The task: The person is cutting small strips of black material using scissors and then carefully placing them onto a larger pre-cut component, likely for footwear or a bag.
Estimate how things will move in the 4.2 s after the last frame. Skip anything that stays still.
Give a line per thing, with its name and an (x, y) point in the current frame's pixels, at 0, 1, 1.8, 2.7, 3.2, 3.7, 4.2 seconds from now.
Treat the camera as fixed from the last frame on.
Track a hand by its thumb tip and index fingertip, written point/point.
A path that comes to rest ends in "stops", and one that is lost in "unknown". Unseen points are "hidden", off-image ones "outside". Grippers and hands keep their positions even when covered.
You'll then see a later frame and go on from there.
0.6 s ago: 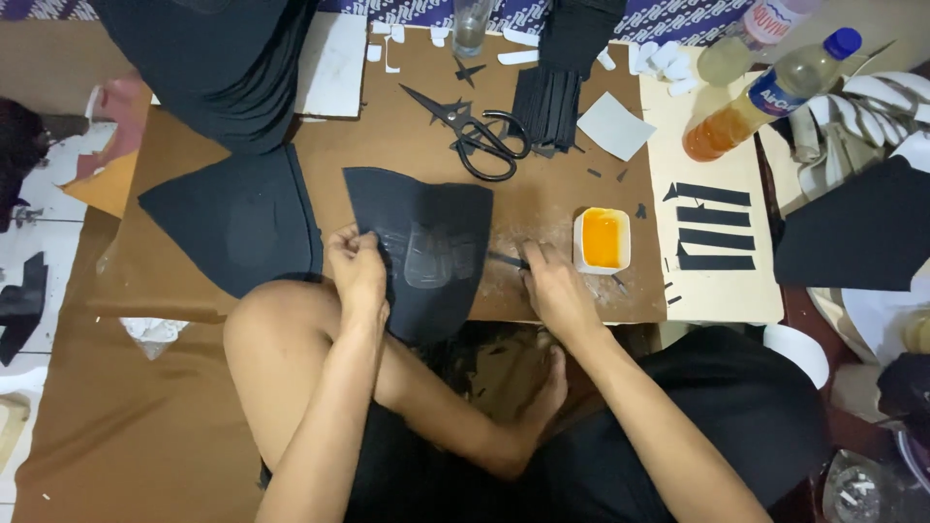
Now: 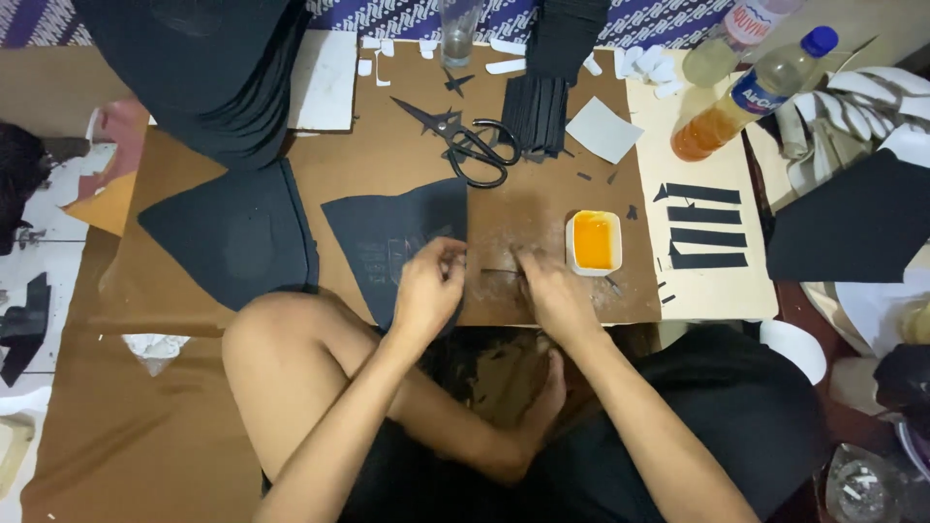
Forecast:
large black scissors: (456, 138) (453, 131) (553, 201) (548, 339) (542, 336) stops
narrow black strip: (500, 272) (443, 243) (490, 273) (477, 248) stops
left hand: (462, 263)/(466, 251) (446, 221)/(465, 221) (484, 285)/(508, 231) (476, 250)/(485, 242) (486, 253)/(482, 239) stops
right hand: (520, 282)/(518, 256) (488, 172)/(489, 149) (506, 260)/(538, 230) (543, 368)/(540, 357) (531, 354)/(530, 353) stops

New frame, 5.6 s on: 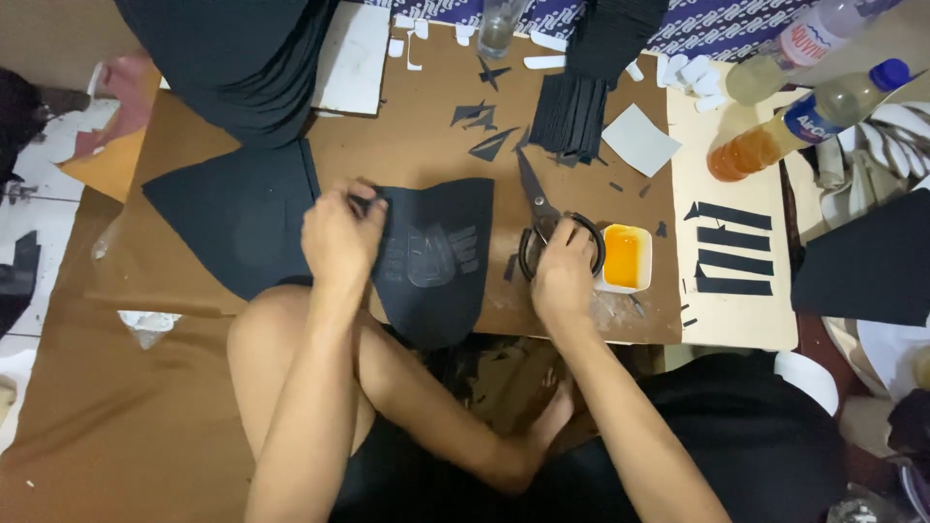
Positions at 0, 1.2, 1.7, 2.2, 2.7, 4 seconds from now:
black fabric panel with glue marks: (429, 254) (429, 253) (440, 263) (457, 272) (473, 235) (467, 230)
large black scissors: (545, 218) (497, 156) stops
narrow black strip: (357, 205) (372, 158) (414, 199) (411, 217) (413, 248) hidden
short black strip piece: (510, 267) (510, 267) (526, 270) (543, 273) hidden (482, 267)
left hand: (386, 208)/(378, 202) (401, 171)/(387, 158) (420, 213)/(417, 198) (439, 231)/(435, 224) (436, 254)/(407, 235) (438, 263)/(445, 257)
right hand: (549, 263)/(568, 227) (523, 269)/(510, 255) (525, 273)/(517, 261) (550, 277)/(561, 246) (577, 268)/(592, 233) (483, 276)/(499, 270)

